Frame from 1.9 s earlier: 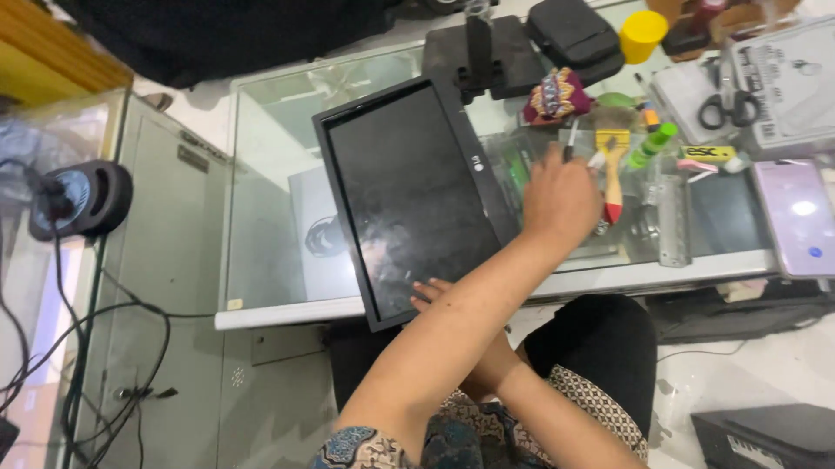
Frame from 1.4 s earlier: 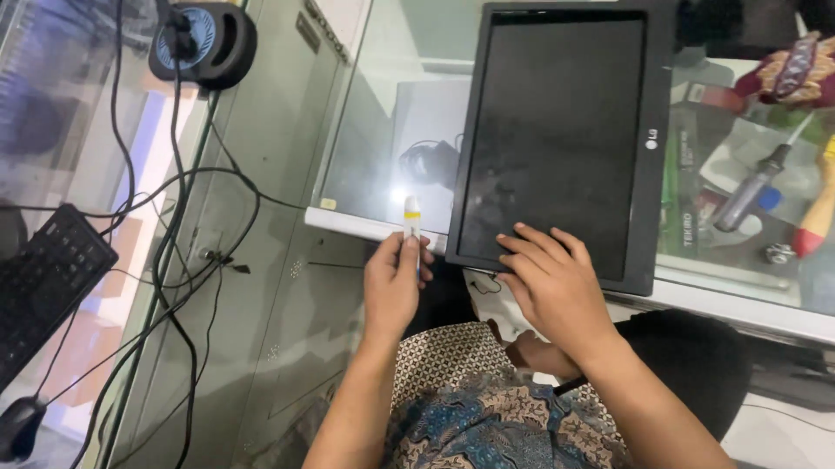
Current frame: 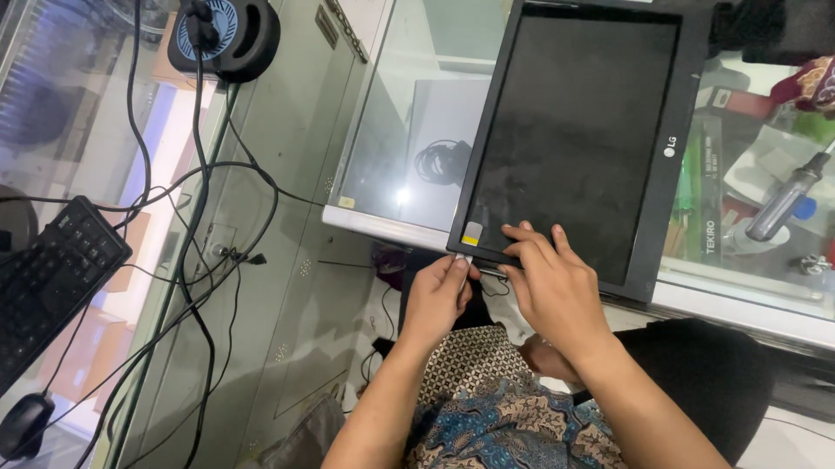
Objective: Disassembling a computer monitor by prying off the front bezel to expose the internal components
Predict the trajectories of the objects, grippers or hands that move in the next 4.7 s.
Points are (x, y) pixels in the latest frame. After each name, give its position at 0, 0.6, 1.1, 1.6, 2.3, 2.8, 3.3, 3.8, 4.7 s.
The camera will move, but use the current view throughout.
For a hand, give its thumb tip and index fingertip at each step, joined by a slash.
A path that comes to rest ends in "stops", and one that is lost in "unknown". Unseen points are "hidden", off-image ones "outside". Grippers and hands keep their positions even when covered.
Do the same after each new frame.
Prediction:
black LG front bezel: (669, 147) (674, 152) (679, 143) (679, 143) (683, 144) (679, 150) (679, 148) (681, 149) (691, 151)
white and yellow pry tool: (463, 258) (481, 263) (527, 278) (561, 286) (567, 285) (583, 295) (586, 293) (585, 296) (595, 304)
left hand: (462, 260)/(478, 274) (480, 262)/(497, 276) (525, 284)/(540, 298) (558, 286)/(573, 312) (566, 288)/(583, 309) (580, 297)/(598, 321) (588, 294)/(604, 318) (588, 296)/(602, 325) (596, 307)/(609, 330)
right hand: (501, 266)/(508, 257) (502, 269)/(508, 253) (575, 287)/(577, 272) (590, 291)/(595, 279) (605, 292)/(615, 266) (598, 291)/(609, 282) (615, 303)/(633, 272) (616, 303)/(627, 277) (621, 302)/(634, 271)

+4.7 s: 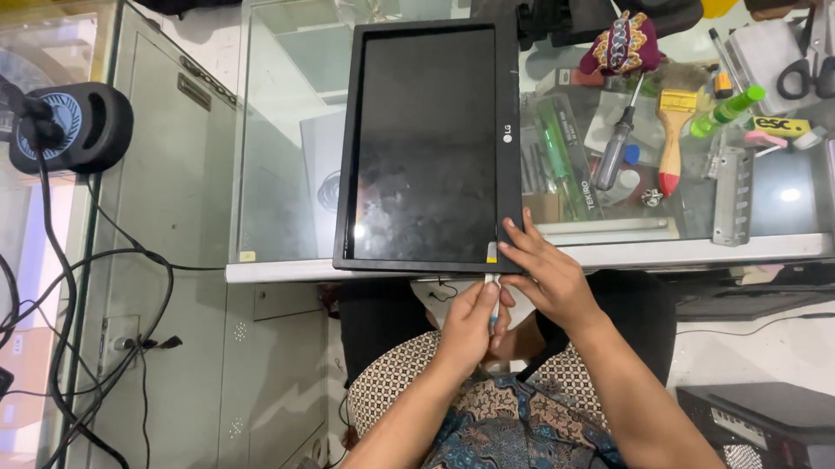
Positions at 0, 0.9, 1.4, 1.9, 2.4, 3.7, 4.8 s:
black LCD monitor: (431, 149) (406, 154) (437, 160) (440, 166) (435, 165) (442, 167) (446, 168)
black LG front bezel: (508, 134) (458, 199) (445, 231) (451, 232) (446, 232) (476, 232) (483, 238)
white and yellow pry tool: (492, 284) (335, 311) (302, 267) (283, 274) (280, 280) (356, 272) (375, 287)
left hand: (493, 286)/(509, 304) (342, 310)/(358, 300) (310, 268)/(328, 274) (289, 271)/(309, 280) (291, 281)/(315, 285) (358, 266)/(374, 280) (377, 291)/(400, 306)
right hand: (499, 277)/(499, 246) (560, 146)/(556, 117) (572, 216)/(579, 195) (363, 264)/(348, 232) (343, 266)/(343, 239) (389, 262)/(381, 237) (386, 265)/(386, 235)

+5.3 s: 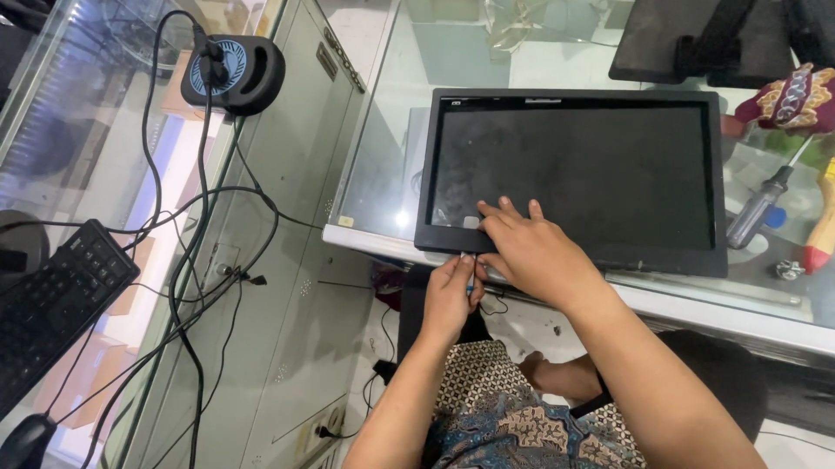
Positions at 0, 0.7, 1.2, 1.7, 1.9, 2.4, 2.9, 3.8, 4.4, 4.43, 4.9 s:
black LG front bezel: (594, 258) (538, 247) (534, 243) (534, 247) (536, 245) (518, 244) (594, 258) (582, 251) (603, 240) (605, 241) (614, 236)
white and yellow pry tool: (468, 261) (467, 259) (465, 253) (468, 257) (468, 254) (465, 253) (464, 252) (482, 270) (528, 289) (530, 290) (545, 291)
left hand: (470, 257)/(487, 276) (465, 254)/(477, 268) (464, 254)/(478, 270) (466, 254)/(479, 272) (467, 253)/(480, 270) (465, 254)/(476, 272) (465, 253)/(471, 267) (483, 262)/(498, 277) (488, 290)/(480, 268) (489, 292)/(481, 263) (509, 309)/(531, 257)
right hand: (487, 260)/(491, 229) (529, 266)/(529, 239) (528, 264)/(528, 232) (527, 262)/(527, 236) (526, 262)/(527, 234) (515, 268)/(516, 227) (485, 256)/(493, 226) (510, 265)/(512, 252) (523, 297)/(510, 304) (524, 297)/(512, 305) (541, 296)/(532, 306)

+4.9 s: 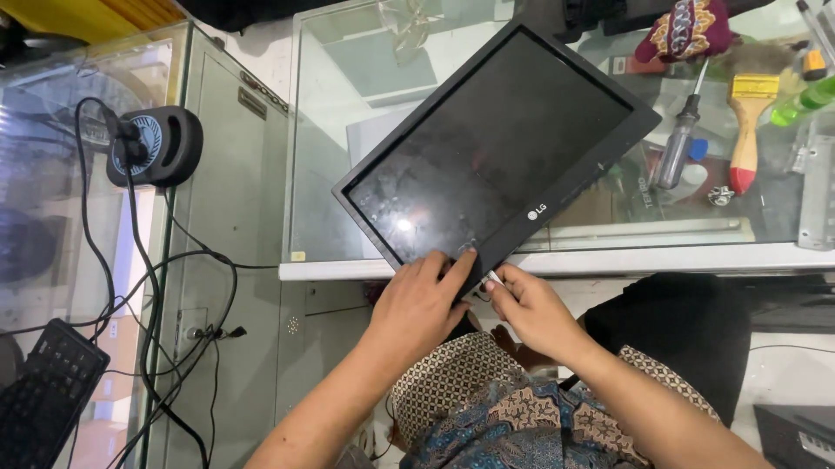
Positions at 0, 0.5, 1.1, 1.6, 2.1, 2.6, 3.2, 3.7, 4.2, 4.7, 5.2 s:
black LG front bezel: (536, 212) (539, 211) (537, 210) (539, 210) (535, 209) (566, 225) (350, 77) (378, 61) (388, 85) (402, 113) (419, 101)
white and yellow pry tool: (492, 280) (494, 278) (496, 277) (496, 271) (503, 270) (505, 234) (577, 326) (610, 328) (608, 325) (605, 322) (729, 216)
left hand: (461, 307)/(466, 252) (464, 305)/(445, 265) (458, 306)/(444, 273) (460, 305)/(445, 273) (457, 305)/(443, 272) (462, 307)/(447, 277) (354, 240)/(338, 232) (326, 145)/(308, 141) (345, 155)/(329, 138) (343, 169)/(336, 140) (396, 288)/(379, 261)
right hand: (489, 286)/(484, 297) (490, 284)/(484, 294) (490, 282)/(487, 290) (500, 272)/(493, 286) (497, 272)/(491, 280) (516, 265)/(516, 279) (586, 337)/(572, 343) (619, 335)/(608, 348) (612, 331)/(602, 342) (609, 329)/(602, 339) (697, 211)/(671, 225)

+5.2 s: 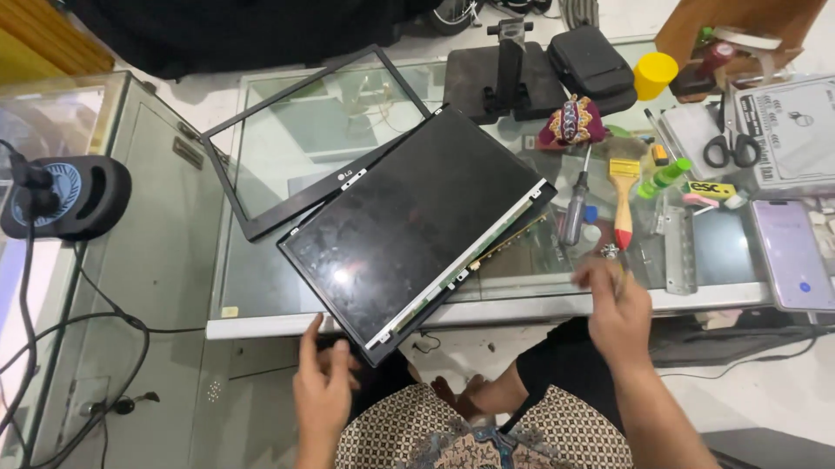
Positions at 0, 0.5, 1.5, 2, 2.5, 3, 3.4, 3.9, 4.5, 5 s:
black LCD monitor: (412, 229) (422, 237) (432, 234) stops
white and yellow pry tool: (616, 271) (578, 204) (637, 316) (624, 289) (604, 264) stops
narrow yellow button circuit board: (510, 241) (510, 241) (510, 241) (510, 241) (510, 241) (483, 312) (487, 314) (502, 304) (497, 312) (488, 297)
left hand: (337, 344)/(319, 317) (345, 347)/(319, 312) (300, 321)/(279, 292) (287, 291)/(289, 276) (306, 291)/(304, 281) (300, 293)/(303, 285) (294, 291)/(300, 281) (296, 291)/(302, 280) (304, 293)/(308, 286) (331, 298)/(313, 282)
right hand: (593, 268)/(576, 279) (564, 206)/(579, 240) (654, 313)/(626, 333) (628, 300)/(636, 295) (566, 321)/(567, 316) (532, 316)/(532, 307) (547, 311)/(543, 312) (557, 290)/(553, 285) (555, 312)/(549, 305) (546, 285)/(545, 277)

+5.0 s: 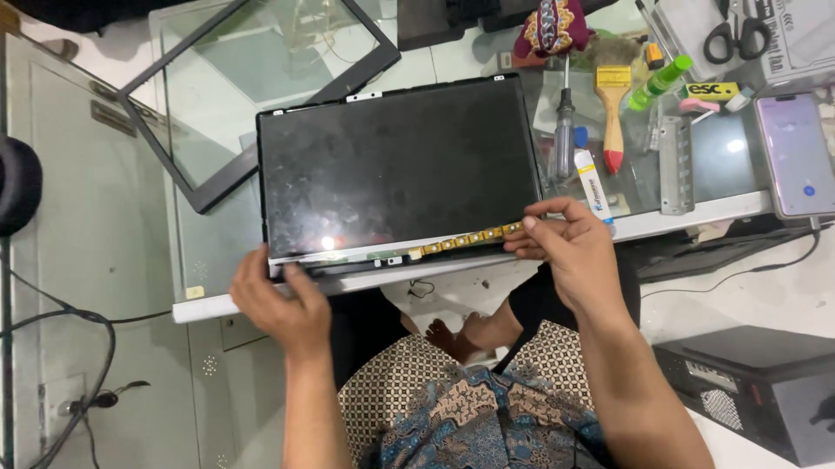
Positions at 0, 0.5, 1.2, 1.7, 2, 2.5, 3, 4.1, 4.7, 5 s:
narrow yellow button circuit board: (470, 238) (512, 214) (508, 215) (490, 222) (492, 226) (493, 256) (496, 258) (494, 266) stops
left hand: (294, 261)/(271, 245) (508, 225)/(508, 212) (508, 219)/(504, 218) (460, 224)/(465, 200) (462, 260)/(468, 240) (461, 267)/(469, 255) (465, 268)/(473, 256) (463, 272)/(469, 262) stops
right hand: (531, 219)/(530, 210) (522, 206)/(521, 194) (516, 206)/(518, 201) (524, 196)/(524, 194) (535, 200)/(523, 195) (492, 261)/(491, 251) (495, 263)/(495, 256) (474, 275)/(478, 261) (472, 276)/(477, 265) (478, 274)/(477, 267)

